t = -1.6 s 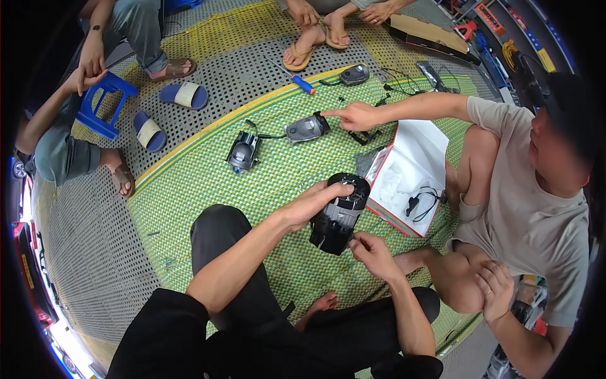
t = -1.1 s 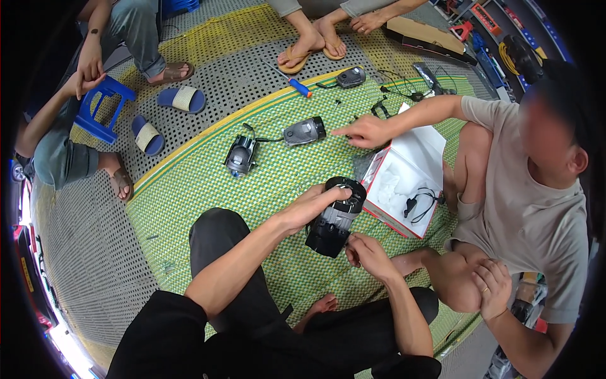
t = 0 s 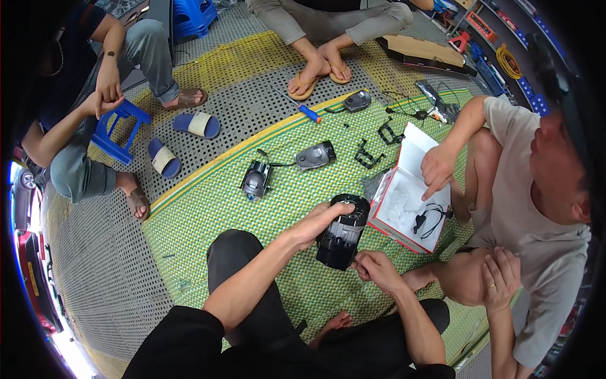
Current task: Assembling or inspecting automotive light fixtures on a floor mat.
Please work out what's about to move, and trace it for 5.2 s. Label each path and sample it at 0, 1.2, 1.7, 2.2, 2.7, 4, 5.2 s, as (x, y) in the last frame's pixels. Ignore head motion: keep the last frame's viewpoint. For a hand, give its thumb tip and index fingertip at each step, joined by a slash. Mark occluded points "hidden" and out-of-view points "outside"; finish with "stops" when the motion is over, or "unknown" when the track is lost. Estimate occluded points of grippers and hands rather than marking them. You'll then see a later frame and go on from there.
black and grey projector light with bracket: (343, 232) (348, 236) (351, 237) (346, 234) (346, 231) (327, 223) (326, 218)
left hand: (351, 205)/(356, 220) (359, 211)/(362, 222) (362, 213)/(366, 222) (357, 208)/(360, 220) (351, 196)/(359, 213) (316, 191)/(337, 205) (304, 188)/(337, 198)
right hand: (357, 256)/(355, 269) (359, 263)/(364, 259) (367, 258)/(363, 269) (361, 261)/(362, 259) (366, 263)/(368, 256) (366, 247)/(368, 243) (365, 246)/(369, 230)

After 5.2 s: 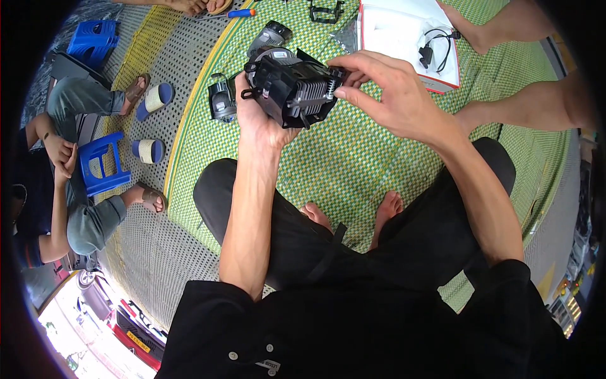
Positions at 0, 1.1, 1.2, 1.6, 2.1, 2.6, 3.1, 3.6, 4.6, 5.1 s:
black and grey projector light with bracket: (292, 88) (295, 87) (294, 88) (301, 90) (309, 93) (308, 96) (303, 96) (309, 107) (316, 96) (263, 105)
left hand: (246, 74)/(288, 60) (249, 65)/(289, 55) (249, 65)/(287, 54) (249, 60)/(291, 52) (264, 58)/(304, 59) (265, 68)/(301, 66) (259, 61)/(302, 64) (287, 65)/(317, 80) (285, 64)/(316, 72) (249, 92)/(259, 87)
right hand: (344, 92)/(337, 68) (344, 95)/(376, 99) (348, 97)/(383, 101) (359, 108)/(389, 108) (367, 123)/(381, 113) (357, 106)/(387, 114) (360, 118)/(375, 120) (350, 147)/(352, 133) (368, 128)/(365, 115) (293, 117)/(306, 137)

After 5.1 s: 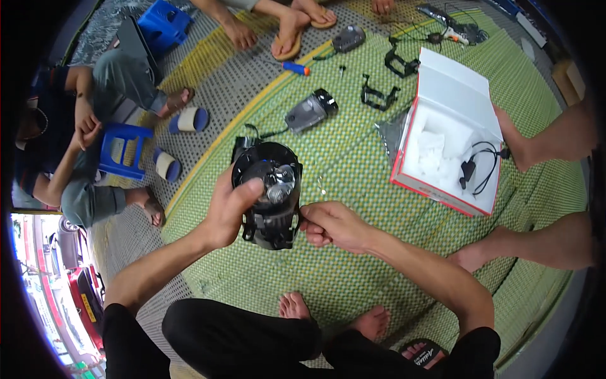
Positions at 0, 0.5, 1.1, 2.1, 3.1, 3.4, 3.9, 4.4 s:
black and grey projector light with bracket: (271, 196) (293, 238) (304, 234) (315, 245) (319, 246) stops
left hand: (258, 180)/(275, 170) (285, 220)/(295, 219) (294, 208)/(310, 219) (299, 221)/(323, 229) (310, 220)/(328, 232) stops
right hand: (304, 212)/(309, 237) (317, 253)/(318, 266) (327, 253)/(326, 266) (336, 265)/(345, 264) (340, 265)/(342, 280) (339, 264)/(341, 276) (340, 263)/(341, 277) (339, 269)/(347, 271)

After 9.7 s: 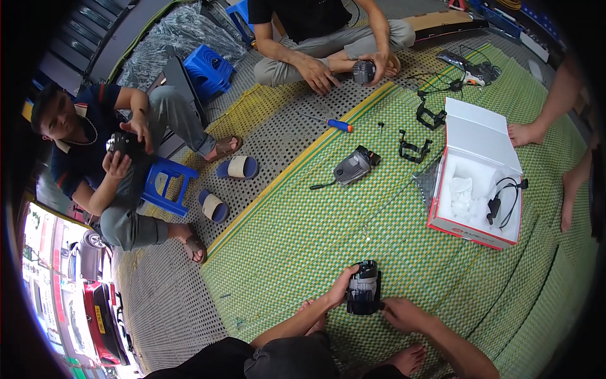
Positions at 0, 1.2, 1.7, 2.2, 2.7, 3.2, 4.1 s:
black and grey projector light with bracket: (364, 288) (362, 286) (361, 287) (358, 286) (358, 286) (364, 284) (365, 268)
left hand: (357, 266)/(373, 273) (354, 264)/(371, 272) (355, 264)/(371, 273) (347, 263)/(366, 273) (346, 260)/(367, 271) (355, 258)/(373, 270) (356, 244)/(376, 254)
right hand: (381, 312)/(384, 306) (381, 312)/(385, 304) (380, 313)/(386, 305) (381, 315)/(382, 306) (377, 301)/(379, 322) (381, 293)/(386, 315) (389, 272)/(395, 293)

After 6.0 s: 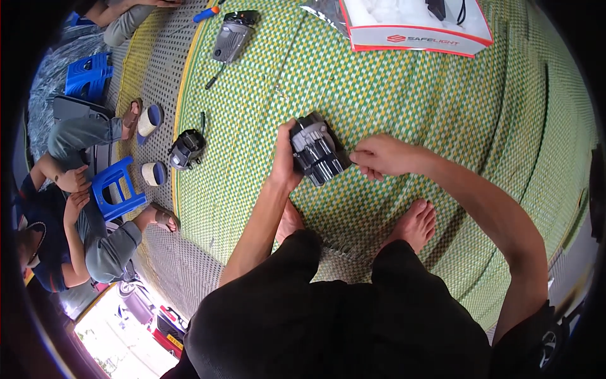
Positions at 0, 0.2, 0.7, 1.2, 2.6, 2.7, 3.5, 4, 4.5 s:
right hand: (350, 158)/(366, 170) (354, 165)/(357, 159) (351, 161)/(365, 173) (351, 158)/(362, 175) (351, 163)/(362, 174) (352, 160)/(361, 167) (353, 158)/(360, 160) stops

